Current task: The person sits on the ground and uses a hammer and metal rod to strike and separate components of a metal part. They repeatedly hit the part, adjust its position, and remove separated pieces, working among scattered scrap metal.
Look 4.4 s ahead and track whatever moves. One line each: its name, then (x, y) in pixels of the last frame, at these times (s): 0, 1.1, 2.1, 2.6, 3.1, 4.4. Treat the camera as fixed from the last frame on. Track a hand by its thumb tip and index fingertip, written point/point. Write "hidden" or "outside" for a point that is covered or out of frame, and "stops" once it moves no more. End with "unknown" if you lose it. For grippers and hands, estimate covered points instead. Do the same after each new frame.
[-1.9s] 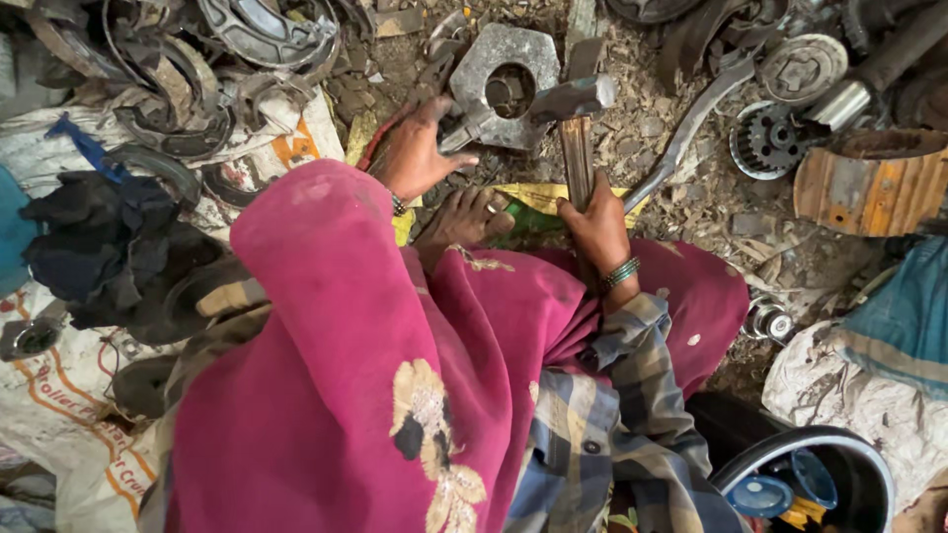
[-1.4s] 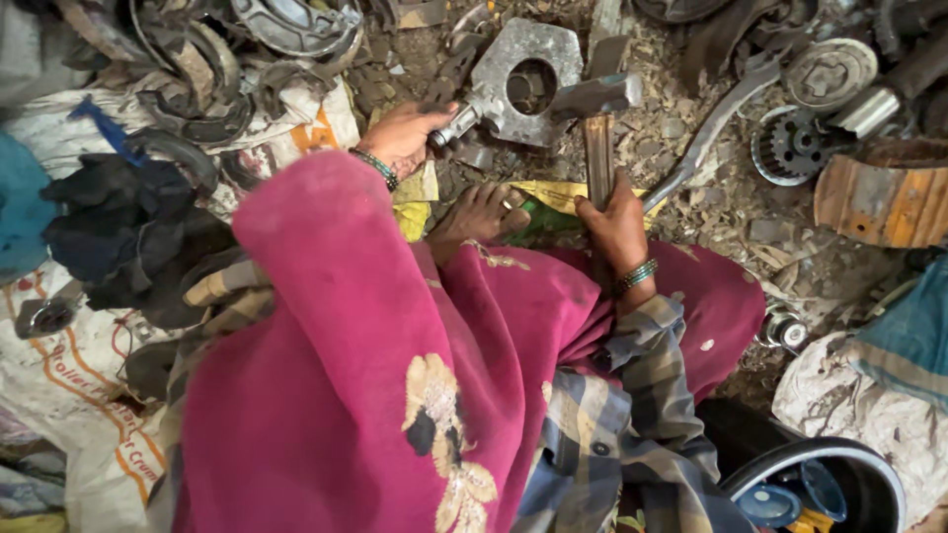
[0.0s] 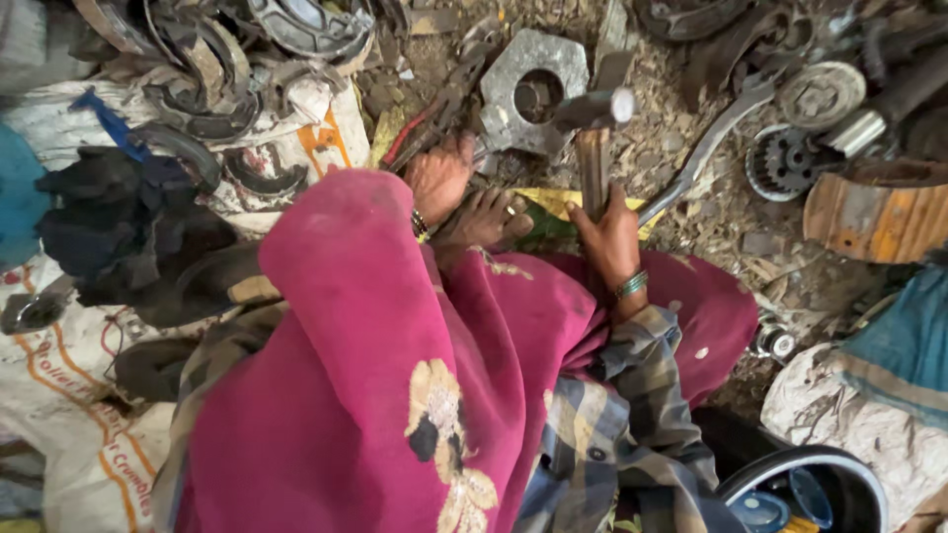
wooden-handled hammer: (592, 139) (770, 144) (702, 79) (579, 113) (601, 144) (563, 135)
small cast metal part: (480, 158) (487, 163) (488, 162) (488, 164) (489, 167) (488, 137)
left hand: (471, 155)/(463, 137) (472, 166)/(476, 148) (469, 157)/(470, 142) (461, 154)/(464, 139) (469, 160)/(472, 139) (471, 114)/(463, 118)
right hand: (570, 204)/(602, 194) (659, 198)/(674, 164) (632, 161)/(667, 145) (563, 183)/(595, 155) (563, 181)/(591, 152) (556, 206)/(570, 180)

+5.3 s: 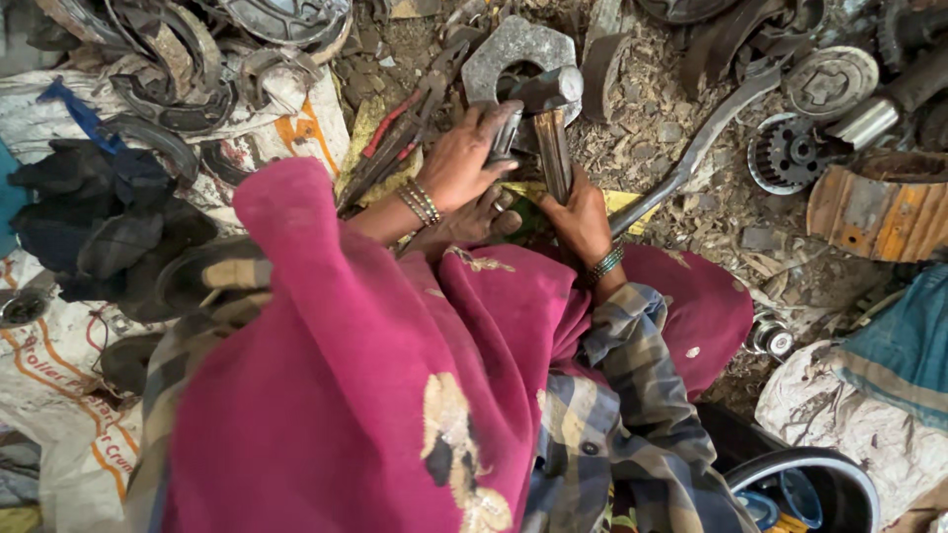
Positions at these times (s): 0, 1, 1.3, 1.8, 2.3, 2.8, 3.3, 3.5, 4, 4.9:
small cast metal part: (504, 136) (481, 148) (478, 130) (455, 115) (468, 154) (470, 113) (472, 124) (483, 137) (474, 136) (471, 128)
left hand: (513, 165)/(513, 99) (487, 151)/(472, 124) (464, 119)/(456, 107) (438, 116)/(426, 93) (470, 171)/(465, 134) (461, 136)/(458, 98) (463, 143)/(455, 115) (456, 153)/(461, 113) (451, 135)/(449, 125) (512, 217)/(536, 205)

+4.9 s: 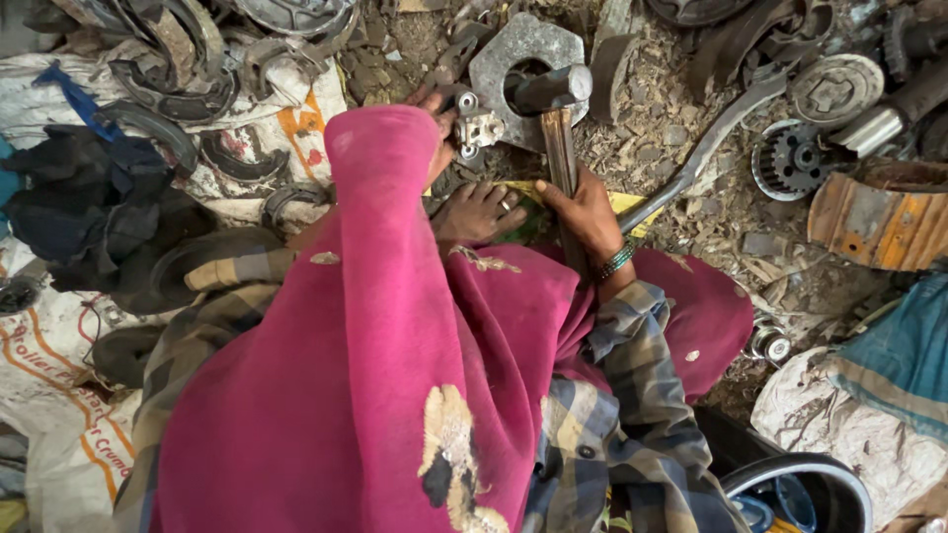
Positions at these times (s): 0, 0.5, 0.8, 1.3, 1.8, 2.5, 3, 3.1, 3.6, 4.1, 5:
wooden-handled hammer: (557, 126) (558, 123) (552, 126) (613, 137) (691, 151) (634, 127) (670, 145) (671, 151) (653, 150) stops
small cast metal part: (474, 126) (501, 110) (498, 121) (494, 124) (494, 119) (483, 123) (508, 117) (517, 119) (528, 133) (529, 159) (547, 163)
left hand: (513, 216)/(537, 205) (462, 117)/(480, 89) (458, 134)/(464, 111) (471, 131)/(472, 121) (462, 135)/(464, 124) (447, 134)/(470, 102) (498, 123)/(509, 96) (497, 125)/(511, 97) (500, 153)/(514, 116) (495, 176)/(503, 150) (528, 164)/(513, 150)
right hand: (540, 185)/(551, 167) (543, 187)/(550, 169) (540, 185)/(560, 169) (563, 188)/(602, 157) (623, 207)/(655, 173) (605, 177)/(606, 185) (641, 169)/(633, 170) (638, 171)/(627, 174) (594, 172)/(609, 169) (520, 186)/(535, 132) (530, 178)/(562, 139)

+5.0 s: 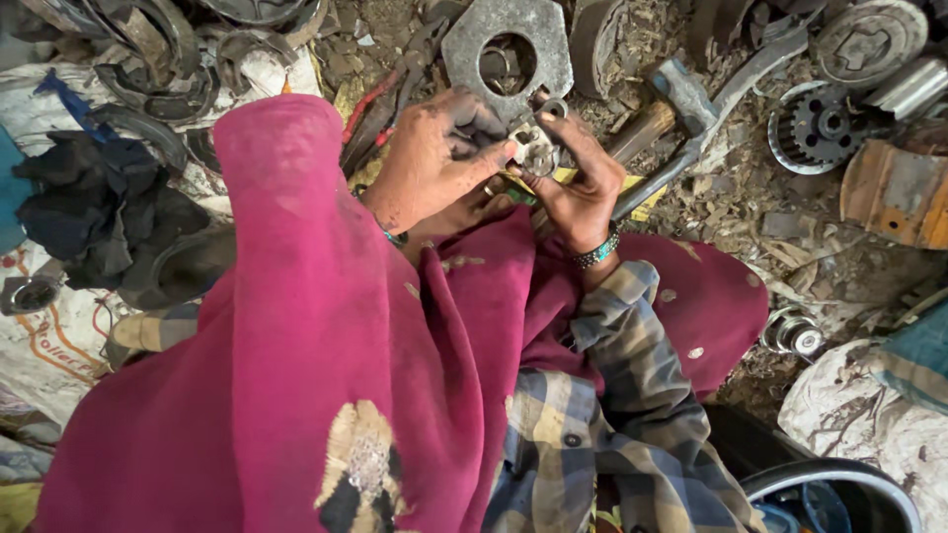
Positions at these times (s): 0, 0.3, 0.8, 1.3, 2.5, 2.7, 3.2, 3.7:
small cast metal part: (533, 145) (536, 144) (513, 171) (508, 176) (503, 180) (505, 180) (528, 158) (512, 155)
left hand: (509, 147)/(494, 133) (508, 147)/(495, 135) (515, 157)/(515, 137) (503, 151)/(496, 143) (488, 160)/(490, 148) (489, 152)/(489, 138) (502, 185)/(516, 153) (474, 178)/(500, 149)
right hand: (520, 163)/(550, 119) (515, 174)/(551, 115) (503, 201)/(527, 133) (499, 210)/(526, 134) (492, 212)/(514, 145) (495, 212)/(517, 144) (514, 192)/(539, 129) (505, 184)/(522, 130)

